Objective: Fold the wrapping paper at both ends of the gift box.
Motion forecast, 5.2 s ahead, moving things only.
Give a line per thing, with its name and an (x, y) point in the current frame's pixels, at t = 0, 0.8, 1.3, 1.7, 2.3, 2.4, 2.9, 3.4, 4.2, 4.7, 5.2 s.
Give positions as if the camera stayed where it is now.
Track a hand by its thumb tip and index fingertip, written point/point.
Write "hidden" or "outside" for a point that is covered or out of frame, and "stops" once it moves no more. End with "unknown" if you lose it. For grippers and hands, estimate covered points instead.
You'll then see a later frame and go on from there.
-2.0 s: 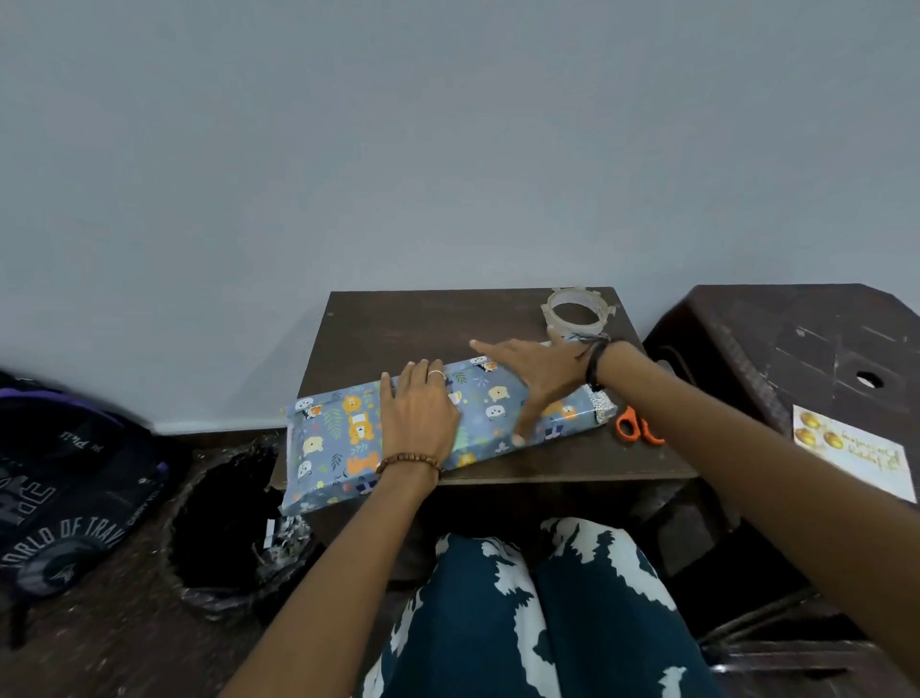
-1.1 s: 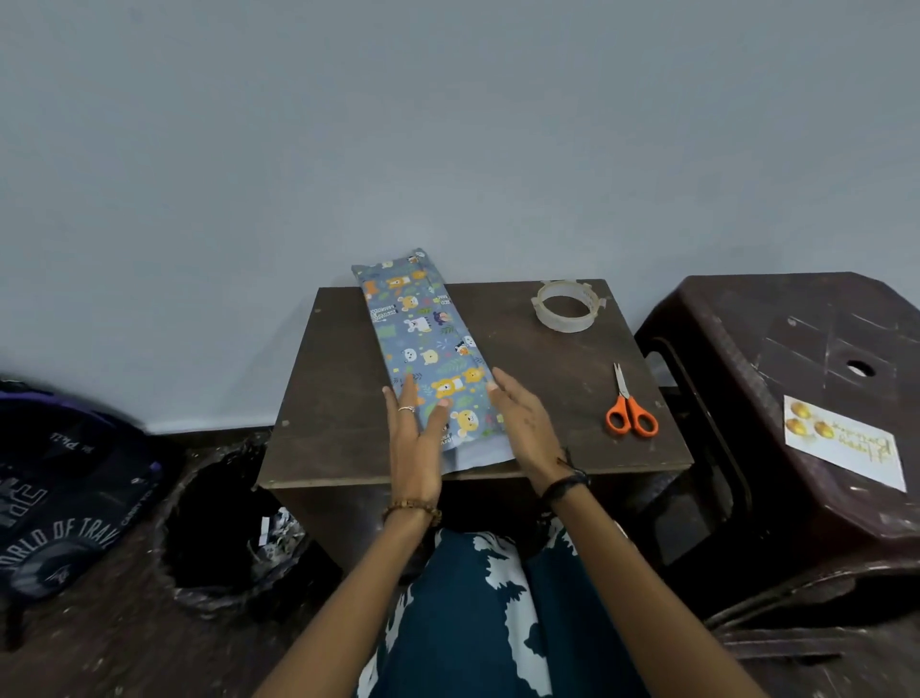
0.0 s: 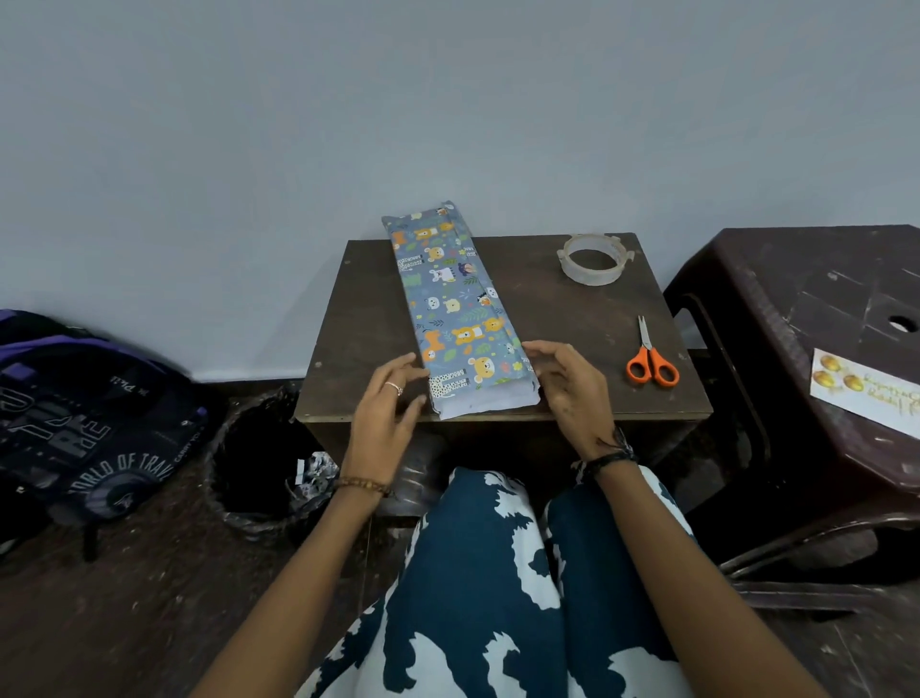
left hand: (414, 396)/(426, 371) (428, 384)/(433, 361) (426, 396)/(432, 370) (427, 386)/(432, 357) (431, 380)/(442, 385) (431, 378)/(442, 383) (451, 396)/(434, 356) (428, 390)/(410, 362) (417, 399)/(413, 382) (418, 406)/(419, 388) (420, 392)/(433, 376)
right hand: (548, 375)/(524, 348) (520, 369)/(517, 346) (507, 385)/(516, 346) (510, 374)/(516, 346) (517, 369)/(515, 359) (518, 365)/(516, 361) (494, 383)/(513, 341) (498, 380)/(512, 347) (513, 375)/(512, 351) (523, 389)/(512, 344) (526, 370)/(506, 358)

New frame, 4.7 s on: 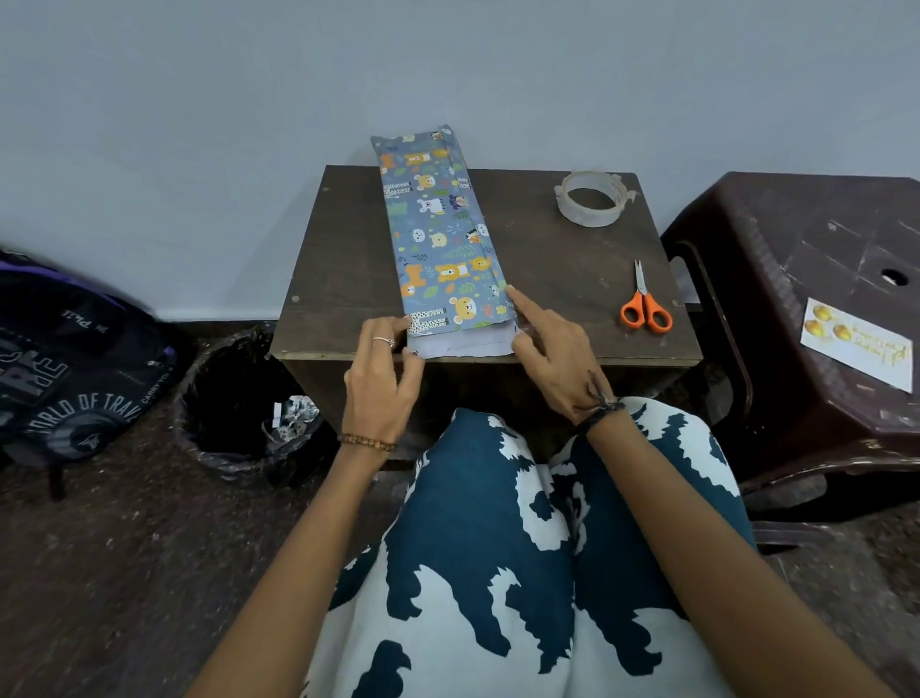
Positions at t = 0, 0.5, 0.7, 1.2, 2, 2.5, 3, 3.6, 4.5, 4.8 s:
left hand: (407, 344)/(408, 326) (409, 330)/(423, 314) (411, 323)/(423, 310) (411, 322)/(422, 321) (422, 336)/(425, 328) (425, 336)/(421, 325) (433, 331)/(421, 329) (429, 322)/(421, 322) (477, 306)/(475, 293) (482, 309)/(474, 290)
right hand: (519, 329)/(507, 283) (520, 311)/(500, 297) (516, 308)/(500, 297) (514, 301)/(502, 302) (506, 316)/(500, 314) (503, 304)/(498, 307) (504, 326)/(492, 312) (498, 320)/(495, 313) (496, 322)/(504, 278) (496, 313)/(516, 269)

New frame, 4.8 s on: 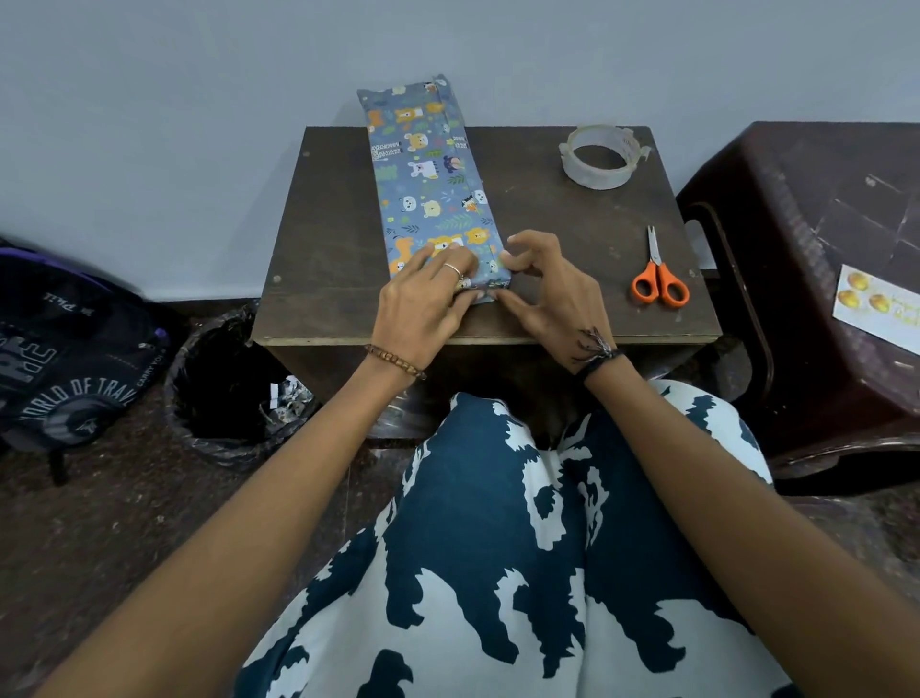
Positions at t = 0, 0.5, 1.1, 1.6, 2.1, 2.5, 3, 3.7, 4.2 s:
roll of clear tape: (599, 157) (599, 157) (584, 168) (569, 236) stops
small piece of clear tape: hidden hidden hidden hidden hidden hidden hidden (520, 294) (486, 295)
right hand: (494, 291)/(515, 241) (507, 272)/(517, 236) (566, 203)/(578, 169) (546, 275)/(564, 247) (566, 249)/(567, 257) (557, 262)/(566, 263) (562, 271)/(565, 266) (521, 287)/(530, 287) (498, 288)/(505, 290)

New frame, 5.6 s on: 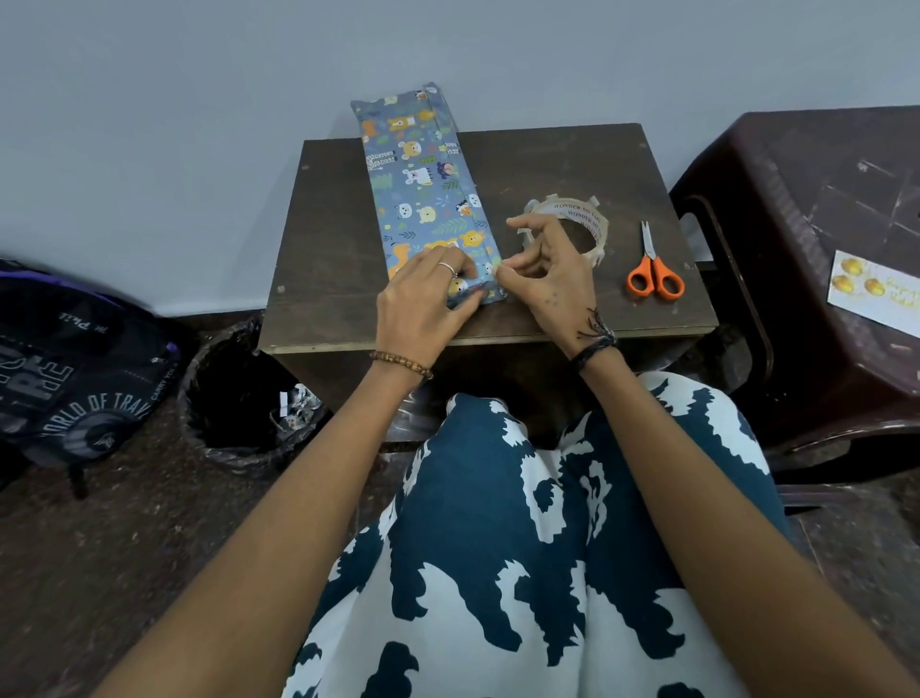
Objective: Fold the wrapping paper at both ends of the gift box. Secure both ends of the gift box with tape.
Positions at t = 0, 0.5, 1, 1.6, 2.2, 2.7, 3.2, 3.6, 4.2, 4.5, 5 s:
gift box in blue patterned paper: (424, 194) (425, 195) (429, 196) (421, 202) (422, 230) (422, 230) (422, 230) (422, 230) (429, 228) (407, 234) (395, 239)
roll of clear tape: (563, 233) (563, 233) (563, 233) (563, 233) (563, 233) (570, 230) (585, 224) stops
small piece of clear tape: hidden hidden hidden hidden hidden (522, 227) (497, 146) (522, 216) (546, 285) (547, 294) (555, 308)
left hand: (482, 284)/(465, 279) (477, 291)/(464, 278) (472, 277)/(473, 267) (477, 310)/(457, 241) (506, 206)/(503, 215) (527, 227)/(513, 233) (482, 167)/(501, 172) (502, 215)/(519, 221) (512, 338)/(523, 270) (525, 309)/(530, 248) (529, 298)/(527, 240)
right hand: (498, 269)/(509, 228) (506, 253)/(510, 235) (542, 266)/(549, 258) (488, 281)/(504, 254) (610, 250)/(608, 231) (557, 245)/(559, 245) (573, 232)/(574, 245) (549, 214)/(542, 189) (548, 283)/(549, 285) (554, 294)/(545, 295) (562, 350)/(550, 313)

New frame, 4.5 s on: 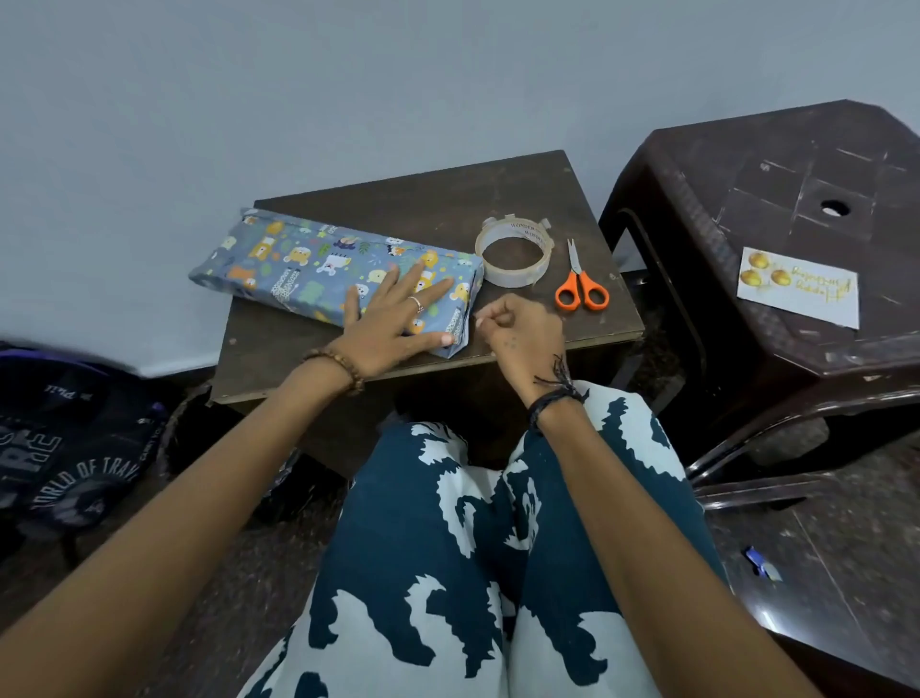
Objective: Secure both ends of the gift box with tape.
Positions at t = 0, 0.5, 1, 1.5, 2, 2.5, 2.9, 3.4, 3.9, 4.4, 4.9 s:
gift box in blue patterned paper: (342, 276) (332, 282) (326, 287) (327, 288) (328, 287) (326, 293) (322, 296) stops
left hand: (456, 335)/(456, 277) (459, 324)/(454, 269) (469, 316)/(450, 266) (472, 320)/(449, 264) (449, 335)/(473, 260) (451, 327)/(463, 284) (455, 320)/(472, 283) stops
right hand: (483, 317)/(475, 319) (498, 370)/(485, 335) (476, 320)/(491, 292) (480, 336)/(494, 299) (479, 340)/(492, 295) (490, 308)/(504, 265) (474, 319)/(503, 276) (540, 279)/(520, 253) (573, 263)/(551, 227) (527, 273)/(521, 251) (531, 265)/(523, 260)

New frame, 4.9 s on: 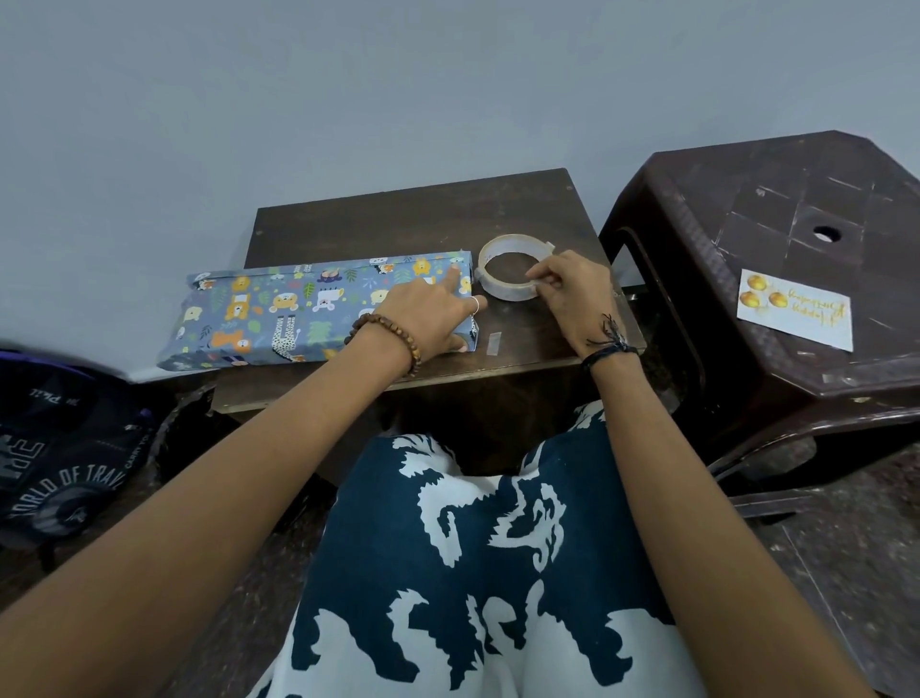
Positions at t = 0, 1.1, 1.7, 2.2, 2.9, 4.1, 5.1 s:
gift box in blue patterned paper: (325, 309) (327, 309) (330, 310) (334, 307) (335, 298) (348, 284) (353, 314)
small piece of clear tape: (533, 279) (514, 295) (479, 316) (476, 314) (470, 296) (482, 278) hidden
left hand: (465, 334)/(478, 291) (469, 337)/(474, 296) (468, 340)/(475, 295) (470, 336)/(477, 292) (471, 317)/(475, 270) (486, 295)/(483, 248) (472, 339)/(480, 266)
right hand: (537, 281)/(529, 275) (509, 298)/(510, 298) (481, 316)/(484, 315) (476, 307)/(481, 308) (469, 292)/(499, 302) (481, 314)/(485, 272) (469, 265)/(446, 285)

